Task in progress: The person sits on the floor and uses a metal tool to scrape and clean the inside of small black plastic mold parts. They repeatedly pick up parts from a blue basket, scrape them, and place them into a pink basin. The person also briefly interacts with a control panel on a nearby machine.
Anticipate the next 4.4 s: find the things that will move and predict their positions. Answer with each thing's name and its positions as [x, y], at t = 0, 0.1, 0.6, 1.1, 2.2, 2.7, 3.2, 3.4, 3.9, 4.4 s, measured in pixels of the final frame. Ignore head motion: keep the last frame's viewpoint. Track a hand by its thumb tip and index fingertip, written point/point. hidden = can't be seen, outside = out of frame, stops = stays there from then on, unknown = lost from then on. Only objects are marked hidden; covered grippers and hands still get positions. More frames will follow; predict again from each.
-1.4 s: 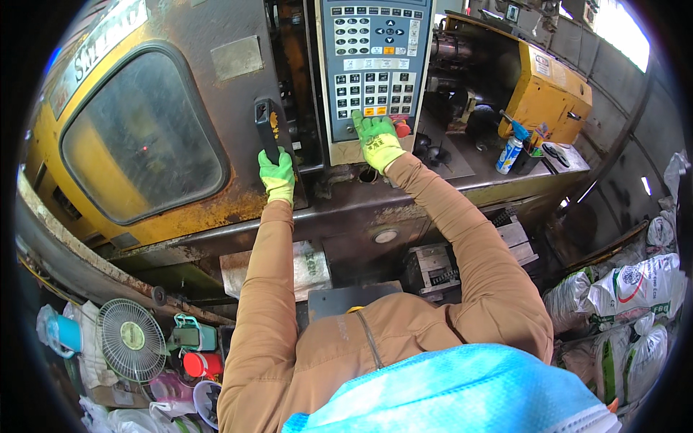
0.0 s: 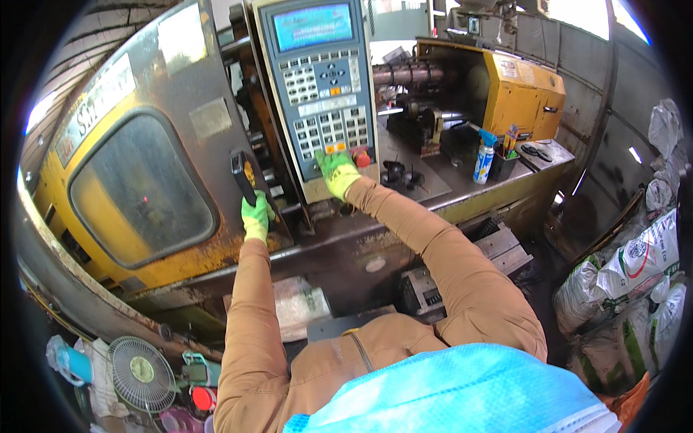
yellow and grey sliding machine door with window and black handle: [158, 179] [158, 177] [160, 183] [160, 183] [167, 194] [180, 203] [184, 202] [189, 203] [197, 202] [200, 202]
left hand: [261, 192]/[261, 193] [261, 192]/[262, 193] [263, 191]/[262, 193] [264, 193]/[263, 193] [268, 194]/[265, 195] [292, 190]/[288, 187] [298, 188]/[290, 185] [301, 188]/[291, 183] [304, 187]/[294, 181] [307, 187]/[293, 179]
right hand: [328, 170]/[320, 154] [328, 168]/[322, 156] [332, 169]/[323, 152] [334, 170]/[323, 152] [347, 143]/[337, 127] [336, 139]/[323, 120] [333, 137]/[322, 118] [335, 135]/[323, 118] [341, 134]/[326, 117] [345, 132]/[327, 115]

